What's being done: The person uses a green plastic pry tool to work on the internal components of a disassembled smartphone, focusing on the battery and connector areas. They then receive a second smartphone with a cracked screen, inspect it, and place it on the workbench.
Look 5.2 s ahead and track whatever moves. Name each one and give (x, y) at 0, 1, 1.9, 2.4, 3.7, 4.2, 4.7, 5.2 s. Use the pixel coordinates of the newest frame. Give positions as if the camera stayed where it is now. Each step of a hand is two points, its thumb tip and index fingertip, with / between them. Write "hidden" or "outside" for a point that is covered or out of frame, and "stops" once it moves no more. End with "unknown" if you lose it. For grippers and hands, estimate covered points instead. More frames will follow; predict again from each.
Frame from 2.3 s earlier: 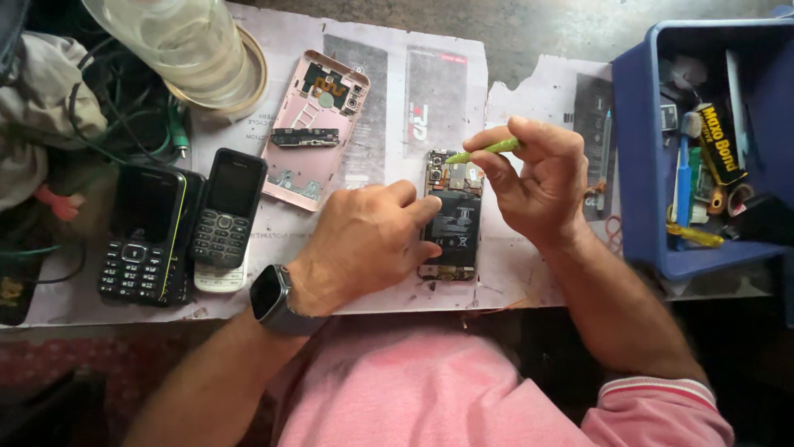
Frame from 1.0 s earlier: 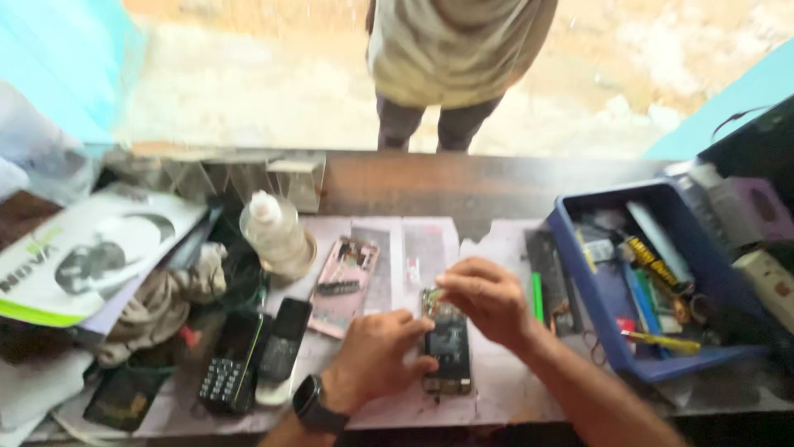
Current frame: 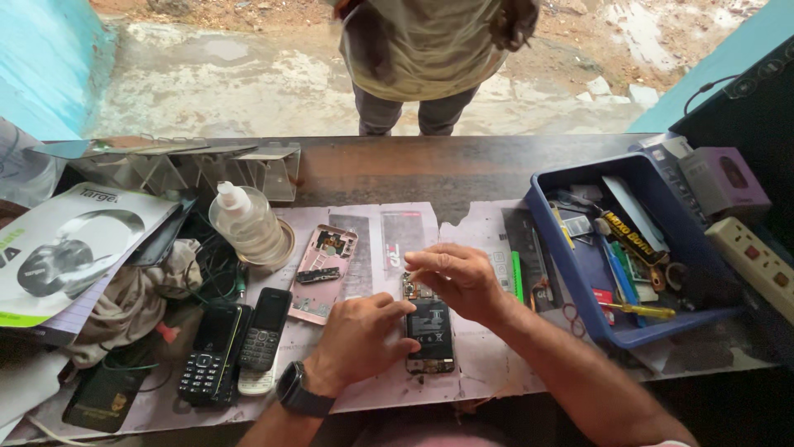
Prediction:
thin yellow-green pry tool: (422, 272) (416, 270) (421, 261) (455, 245) (455, 257) stops
disassembled smartphone with exposed battery: (428, 323) (415, 310) stops
left hand: (415, 348)/(413, 311) (412, 342)/(406, 306) (411, 341)/(405, 304) (410, 359)/(402, 304) (405, 366)/(401, 331) stops
right hand: (414, 276)/(407, 257) (414, 269)/(411, 259) (421, 259)/(429, 243) (446, 231)/(441, 215) (433, 283)/(445, 266) (435, 276)/(440, 267) (438, 269)/(439, 267) (440, 269)/(441, 265)

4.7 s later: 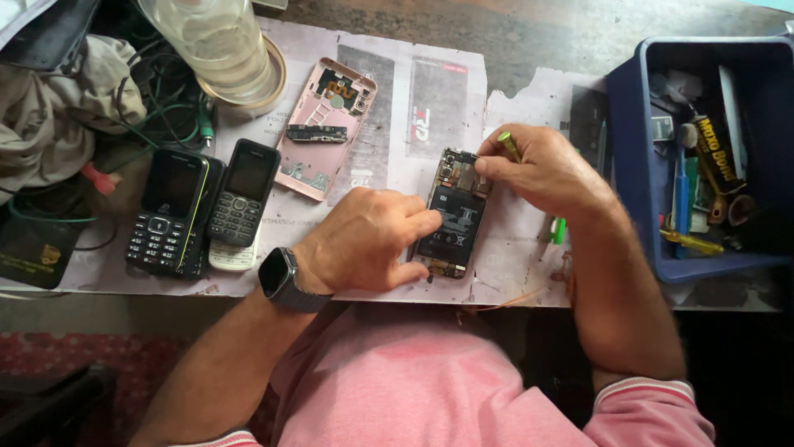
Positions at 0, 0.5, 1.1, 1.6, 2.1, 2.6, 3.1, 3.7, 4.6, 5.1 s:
thin yellow-green pry tool: (511, 148) (507, 147) (506, 144) (504, 144) (512, 141) (446, 51) (371, 46) (561, 201) (618, 269) (618, 269)
disassembled smartphone with exposed battery: (455, 214) (454, 213) (452, 211) (452, 211) (452, 209) (396, 116) (322, 122) stops
left hand: (422, 276)/(426, 234) (422, 274)/(428, 232) (422, 274)/(424, 233) (422, 274)/(421, 234) (423, 276)/(420, 234) (442, 280)/(427, 264) (427, 246)/(413, 233) (417, 241)/(409, 229) stops
right hand: (481, 164)/(479, 161) (482, 164)/(481, 158) (478, 161)/(478, 155) (476, 163)/(478, 156) (478, 168)/(475, 154) (438, 72)/(438, 55) (339, 75)/(356, 64) (572, 204)/(571, 200) (523, 112)/(581, 59) (438, 60)/outside

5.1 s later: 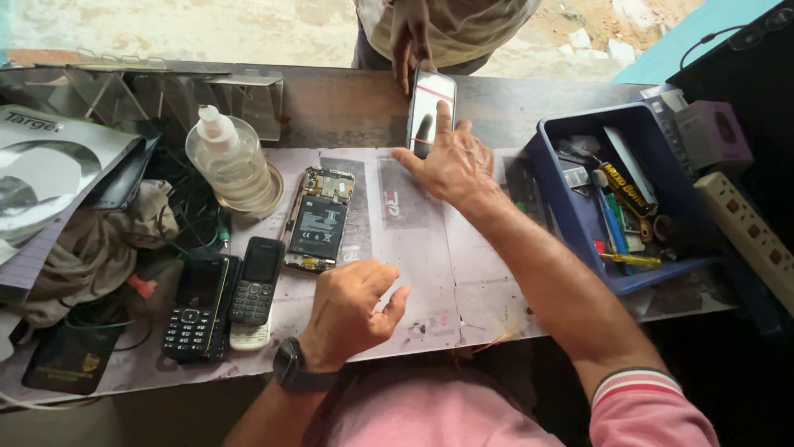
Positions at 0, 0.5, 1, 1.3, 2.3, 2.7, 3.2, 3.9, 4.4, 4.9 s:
disassembled smartphone with exposed battery: (319, 220) (319, 220) (319, 220) (319, 220) (319, 220) (319, 220) (319, 220) (325, 180) (312, 183) (314, 218)
orange smartphone with cracked screen and rubber bands: (432, 113) (425, 128) (445, 134) (468, 165) (453, 197) (447, 194) (446, 200) (462, 194) (466, 200) (457, 196)
black phone case: (432, 114) (425, 129) (445, 135) (468, 167) (453, 198) (447, 195) (447, 201) (462, 195) (467, 201) (457, 197)
left hand: (403, 290)/(396, 279) (401, 290)/(394, 276) (402, 288)/(396, 273) (426, 284)/(423, 237) (422, 194)/(434, 190) (423, 196)/(432, 187) (415, 190)/(425, 187) (346, 199)/(328, 151) (332, 215)/(328, 177) (428, 182)/(421, 156)
right hand: (393, 158)/(449, 98) (426, 180)/(463, 110) (463, 182)/(503, 104) (495, 200)/(509, 116) (478, 183)/(465, 166) (475, 187)/(460, 179) (473, 187)/(459, 182) (485, 172)/(470, 165) (486, 177)/(471, 171) (481, 181)/(469, 173)

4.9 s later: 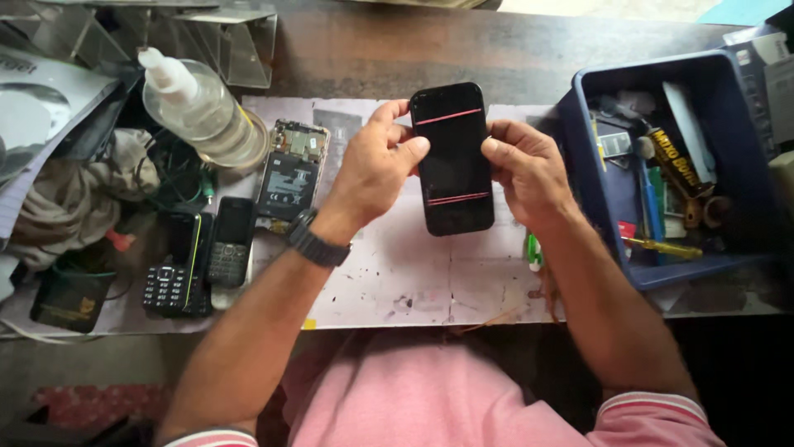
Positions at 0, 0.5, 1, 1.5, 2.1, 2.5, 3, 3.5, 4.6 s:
orange smartphone with cracked screen and rubber bands: (452, 159) (450, 164) (454, 172) (453, 174) (466, 172) (470, 179) (468, 180) (467, 181) (458, 176)
black phone case: (452, 160) (450, 163) (454, 171) (452, 172) (466, 171) (468, 177) (467, 179) (465, 180) (444, 175)
left hand: (421, 141)/(419, 109) (416, 129)/(418, 93) (416, 131)/(425, 107) (411, 124)/(421, 113) (414, 138)/(410, 103) (413, 138)/(410, 110) (413, 138)/(425, 122) (411, 139)/(423, 124) (430, 148)/(426, 147)
right hand: (489, 142)/(477, 132) (487, 146)/(473, 138) (479, 131)/(471, 140) (486, 132)/(474, 135) (494, 126)/(480, 131) (493, 128)/(479, 137) (491, 130)/(477, 138) (491, 131)/(477, 140) (465, 146)/(482, 114)

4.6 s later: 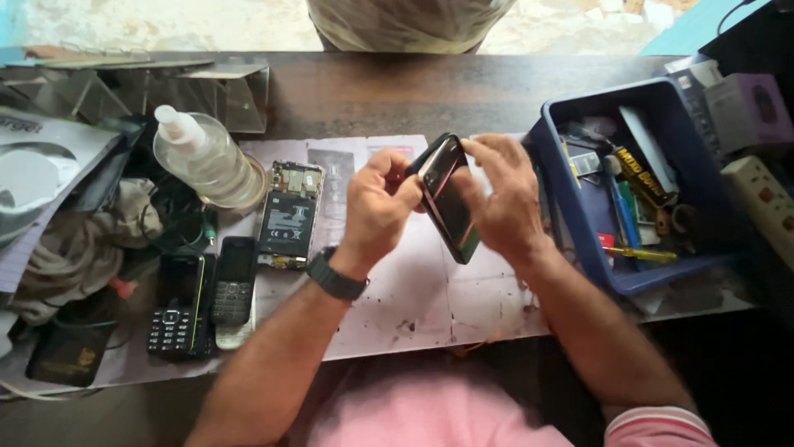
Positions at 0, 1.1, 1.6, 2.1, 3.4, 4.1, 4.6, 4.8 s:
orange smartphone with cracked screen and rubber bands: (449, 199) (504, 191) (525, 178) (481, 204) (462, 205) (350, 138) (438, 200) (444, 202)
black phone case: (438, 199) (495, 186) (432, 155) (404, 137) (404, 137) (407, 126) (455, 119) (455, 119)
left hand: (421, 175)/(418, 174) (487, 206)/(477, 206) (393, 103)/(387, 108) (437, 164)/(438, 171) (445, 207)/(450, 188) (347, 171)/(383, 112) (422, 192)/(472, 186) (423, 182)/(473, 185)
right hand: (454, 172)/(466, 142) (489, 204)/(502, 166) (568, 171)/(571, 145) (516, 176)/(507, 161) (507, 167)/(489, 167) (398, 190)/(417, 145) (488, 145)/(470, 141) (480, 154)/(469, 146)

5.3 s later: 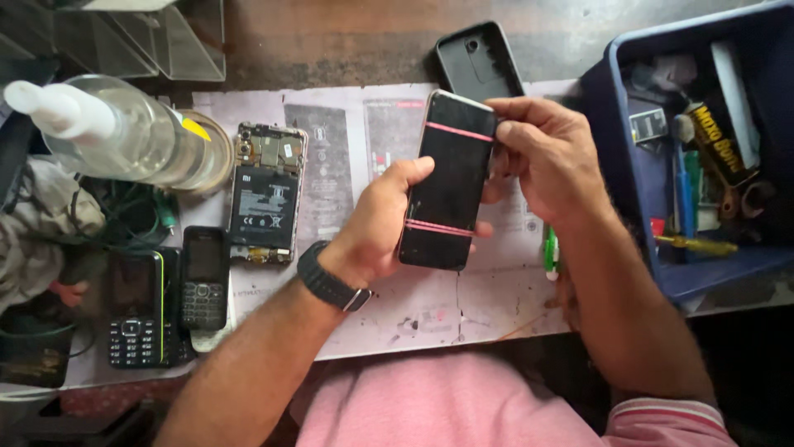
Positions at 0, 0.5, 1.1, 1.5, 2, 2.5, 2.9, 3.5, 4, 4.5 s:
orange smartphone with cracked screen and rubber bands: (448, 180) (448, 191) (449, 184) (441, 179) (440, 181) (456, 175) (449, 174) (443, 185) (442, 184) (457, 266)
left hand: (423, 159)/(481, 163) (433, 174)/(485, 172) (436, 171)/(456, 143) (412, 159)/(445, 152) (416, 164)/(445, 151) (448, 203)/(451, 146) (446, 205)/(450, 144) (449, 188)/(443, 164) (446, 196)/(448, 148) (444, 244)/(459, 231)
right hand: (504, 125)/(485, 113) (505, 133)/(491, 119) (486, 141)/(473, 129) (486, 141)/(473, 132) (489, 144)/(475, 132) (491, 169)/(507, 89) (486, 168)/(486, 109) (495, 161)/(535, 116) (535, 374)/(545, 374) (484, 331)/(508, 322)

